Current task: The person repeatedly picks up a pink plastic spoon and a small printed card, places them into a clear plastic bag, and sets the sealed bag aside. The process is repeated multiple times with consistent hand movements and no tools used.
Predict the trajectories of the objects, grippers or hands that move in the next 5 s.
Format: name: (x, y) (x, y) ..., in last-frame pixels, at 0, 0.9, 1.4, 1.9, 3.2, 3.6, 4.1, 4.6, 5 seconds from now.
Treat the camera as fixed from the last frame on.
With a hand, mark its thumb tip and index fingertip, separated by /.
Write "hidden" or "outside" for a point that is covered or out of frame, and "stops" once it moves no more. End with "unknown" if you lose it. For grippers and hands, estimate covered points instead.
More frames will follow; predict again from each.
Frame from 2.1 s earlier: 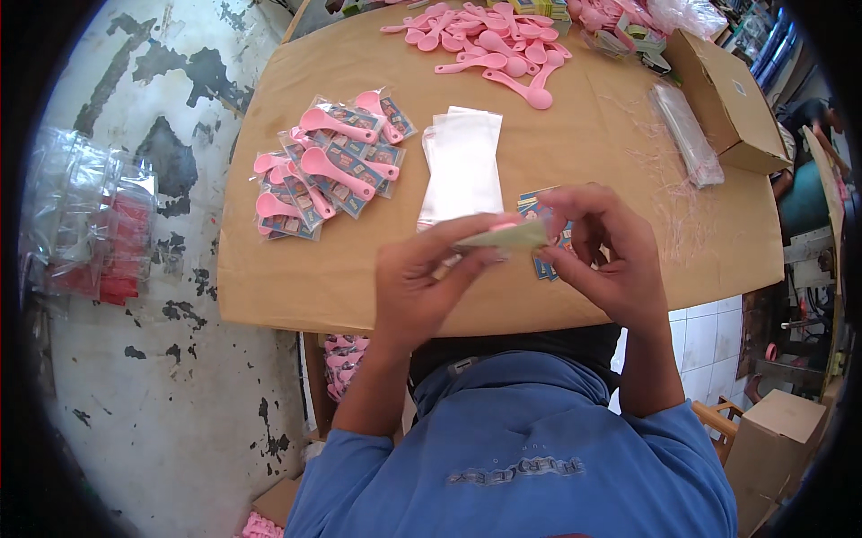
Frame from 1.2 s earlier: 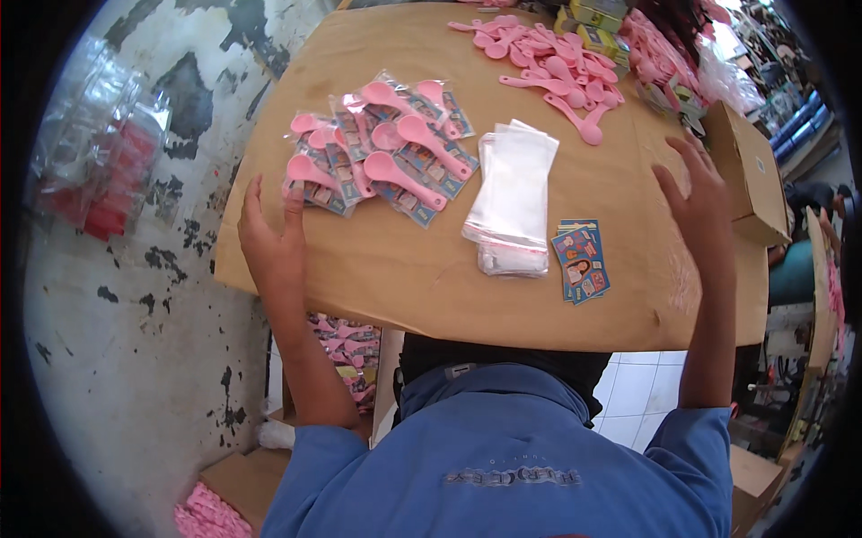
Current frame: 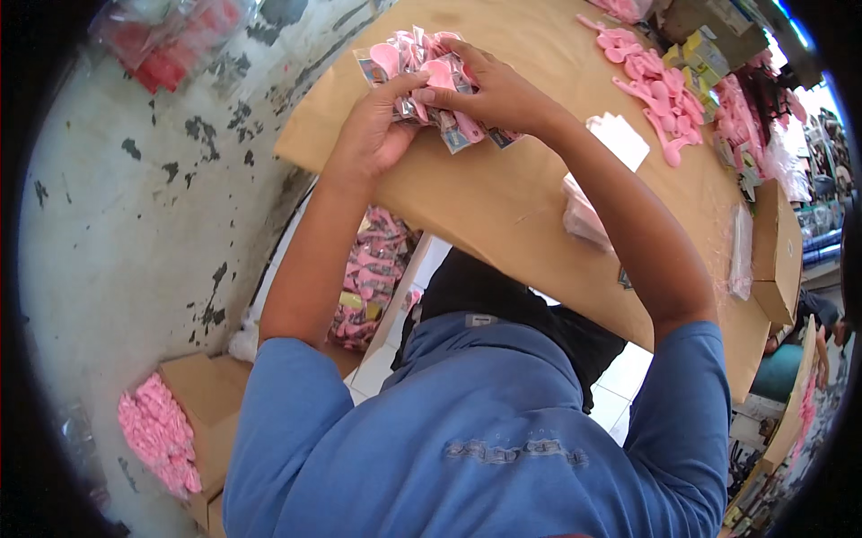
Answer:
bunch of bagged pink spoons: (431, 83) (333, 241) (370, 225) hidden hidden hidden hidden hidden hidden
clear plastic bag: hidden hidden hidden hidden (583, 165) (574, 164) (571, 155) (562, 129) (568, 143)
blue printed card: (639, 257) (639, 257) (639, 257) (639, 257) (653, 237) (657, 240) (651, 239) (668, 240) (597, 220)
left hand: (419, 75)/(424, 71) (323, 256)/(330, 246) (339, 252)/(329, 248) (383, 311)/(418, 243) (572, 160)/(548, 151) (568, 156)/(547, 148) (564, 155)/(549, 146) (563, 136)/(554, 145) (561, 140)/(553, 152)
right hand: (423, 102)/(444, 45) (342, 254)/(327, 203) (360, 317)/(357, 281) (334, 314)/(364, 99) (643, 245)/(652, 260) (654, 247)/(656, 259) (650, 246)/(656, 255) (671, 245)/(663, 256) (606, 230)/(619, 215)

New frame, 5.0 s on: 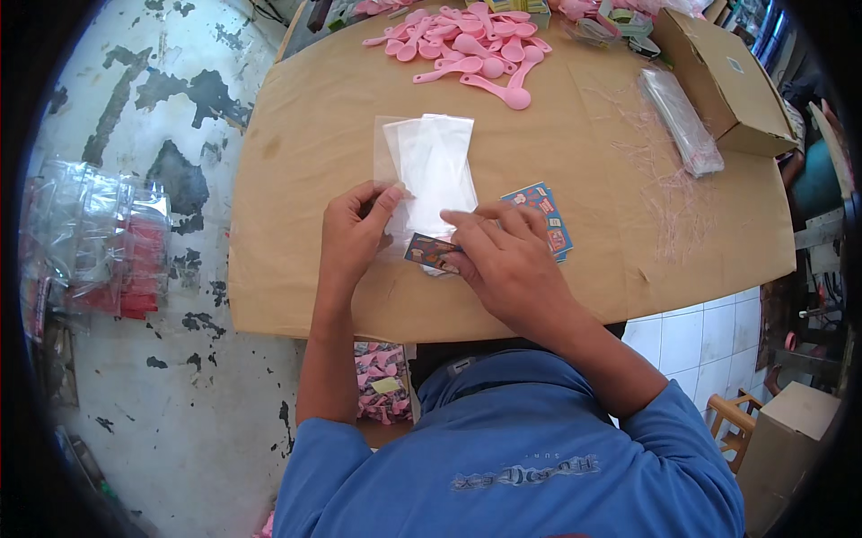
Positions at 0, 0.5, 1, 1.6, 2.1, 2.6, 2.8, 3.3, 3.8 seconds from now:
clear plastic bag: (404, 182) (350, 176) (412, 191) (466, 210) (442, 221) (439, 229) (438, 227) (377, 237) (362, 242)
blue printed card: (442, 253) (500, 213) (498, 197) (475, 202) (450, 222) (434, 226) (428, 226) (375, 236) (363, 239)
left hand: (392, 188)/(400, 199) (360, 194)/(366, 173) (422, 194)/(421, 162) (469, 214)/(467, 184) (430, 204)/(403, 151) (433, 210)/(420, 151) (429, 205)/(431, 158) (349, 207)/(365, 184) (328, 220)/(346, 194)
right hand: (461, 252)/(465, 228) (510, 217)/(510, 212) (510, 211)/(504, 210) (515, 219)/(517, 205) (484, 230)/(482, 225) (468, 237)/(494, 235) (470, 238)/(498, 223) (513, 121)/(511, 107) (494, 89)/(481, 75)

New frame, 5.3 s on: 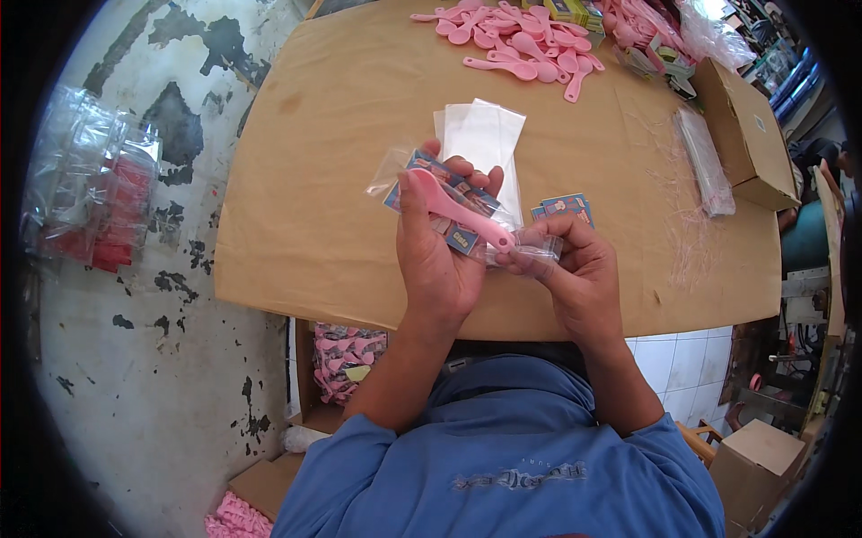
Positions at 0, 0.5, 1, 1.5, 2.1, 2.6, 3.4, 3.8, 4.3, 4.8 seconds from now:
clear plastic bag: (451, 206) (465, 212) (522, 260) (558, 264) (566, 268) (575, 272) (541, 253) (558, 271) (544, 257) (371, 182)
blue printed card: (444, 202) (463, 210) (513, 236) (558, 273) (565, 283) (574, 284) (542, 258) (560, 271) (545, 260) (373, 183)
pink plastic spoon: (458, 211) (458, 196) (503, 215) (556, 238) (558, 251) (571, 258) (538, 228) (553, 241) (546, 243) (368, 176)
left hand: (398, 176)/(433, 146) (447, 171)/(473, 148) (492, 187)/(523, 169) (544, 240)/(551, 199) (552, 256)/(537, 186) (560, 263)/(556, 206) (510, 232)/(515, 206) (497, 247)/(509, 241) (522, 269)/(524, 228) (322, 191)/(330, 159)
right hand: (522, 249)/(533, 240) (525, 247)/(545, 204) (537, 254)/(506, 238) (553, 259)/(571, 181) (574, 206)/(579, 180) (623, 184)/(631, 173) (562, 228)/(553, 217) (582, 255)/(567, 255) (564, 247)/(578, 221) (597, 219)/(605, 213)

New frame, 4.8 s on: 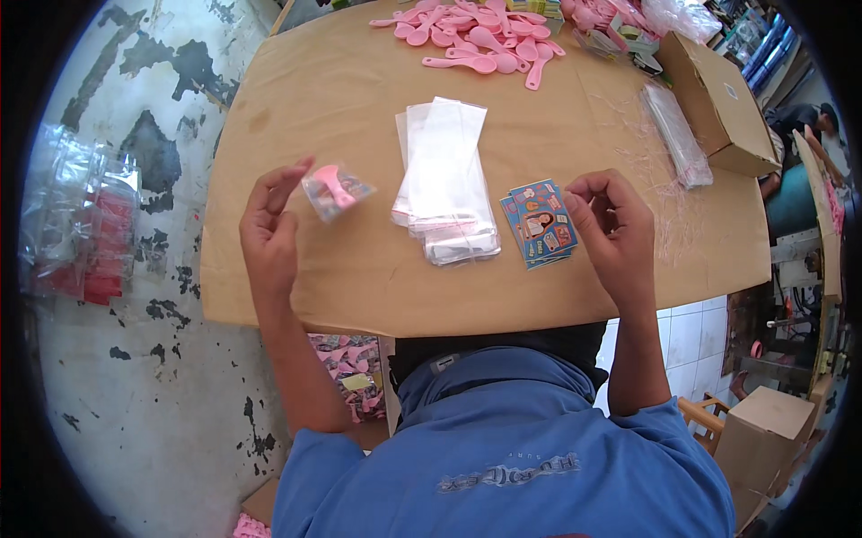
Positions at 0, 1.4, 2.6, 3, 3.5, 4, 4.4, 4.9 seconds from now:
clear plastic bag: (438, 164) (399, 149) (358, 165) (403, 188) (416, 184) (454, 202) (488, 195) (485, 219)
blue printed card: (541, 221) (529, 189) (492, 220) (495, 208) (504, 222) (512, 234) (506, 199) (494, 225)
left hand: (292, 205)/(297, 173) (420, 180)/(417, 182) (363, 179)/(363, 163) (397, 176)/(398, 163) (421, 177)/(423, 151) (464, 186)/(466, 162) (517, 202)/(512, 167) (461, 173)/(436, 114)
right hand: (566, 203)/(574, 197) (545, 197)/(539, 195) (515, 213)/(510, 210) (513, 212)/(507, 209) (521, 219)/(514, 215) (516, 235)/(511, 217) (532, 211)/(530, 200) (517, 221)/(514, 217)

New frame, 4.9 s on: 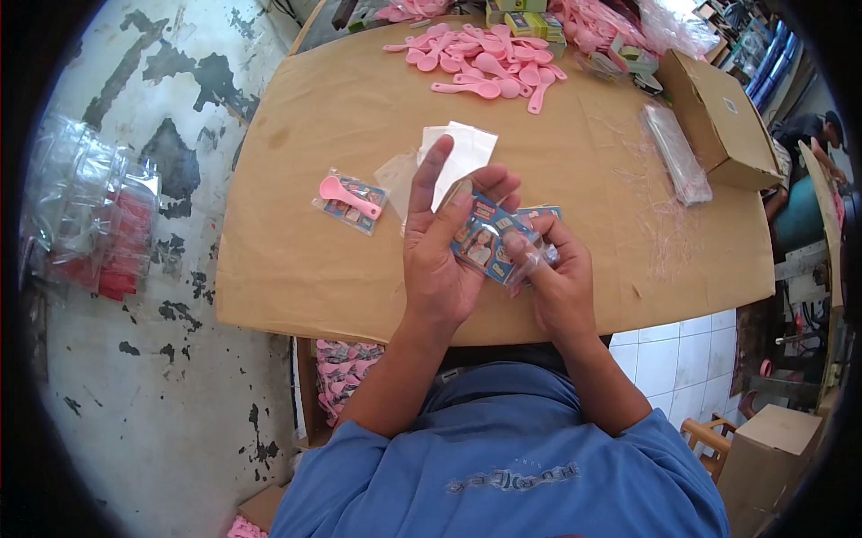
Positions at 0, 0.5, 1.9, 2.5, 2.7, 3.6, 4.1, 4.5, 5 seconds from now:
clear plastic bag: (488, 235) (462, 231) (376, 206) (465, 229) (458, 228) (514, 253) (497, 263) (504, 277) (509, 279)
blue printed card: (490, 238) (453, 226) (371, 204) (452, 222) (450, 221) (495, 243) (497, 275) (500, 290) (505, 293)
pink plastic spoon: (541, 89) (541, 89) (498, 256) (453, 213) (446, 212) (506, 238) (506, 234) (512, 258) (516, 264)
left hand: (464, 192)/(444, 138) (445, 193)/(451, 163) (327, 181)/(356, 154) (417, 185)/(456, 168) (425, 188)/(453, 170) (458, 187)/(494, 172) (512, 237)/(507, 192) (514, 259)/(496, 192) (521, 265)/(507, 208)
right hand: (517, 238)/(516, 234) (499, 240)/(517, 228) (538, 281)/(528, 260) (504, 259)/(521, 237) (496, 254)/(520, 206) (528, 251)/(518, 219) (554, 225)/(573, 181) (527, 210)/(529, 189) (592, 177)/(597, 169)

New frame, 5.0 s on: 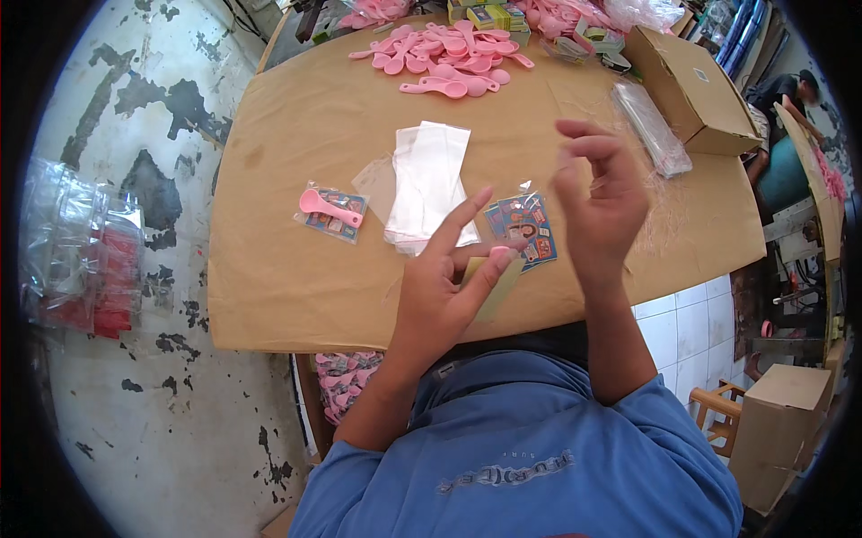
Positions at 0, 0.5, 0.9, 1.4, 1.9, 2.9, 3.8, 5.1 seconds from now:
clear plastic bag: (496, 272) (485, 257) (488, 254) (496, 274) (494, 266) (334, 206) stops
blue printed card: (493, 285) (484, 265) (488, 261) (496, 276) (494, 270) (336, 207) stops
pink plastic spoon: (500, 256) (484, 233) (487, 231) (494, 251) (497, 252) (332, 203) stops
clear plastic bag: (376, 183) (376, 183) (376, 183) (376, 183) (376, 183) (379, 191) (365, 203) (480, 206)
blue printed card: (523, 230) (523, 230) (523, 230) (523, 230) (523, 230) (524, 228) (559, 203) (484, 206)
left hand: (504, 256)/(484, 201) (487, 231)/(488, 209) (472, 230)/(477, 210) (463, 263)/(475, 253) (488, 281)/(477, 228) (397, 205)/(378, 228) (370, 199)/(367, 187) (490, 216)/(484, 186)
right hand: (566, 160)/(570, 151) (534, 222)/(523, 209) (523, 226)/(515, 216) (535, 246)/(521, 246) (526, 259)/(532, 217) (518, 233)/(550, 215) (564, 211)/(562, 212) (517, 208)/(516, 202)

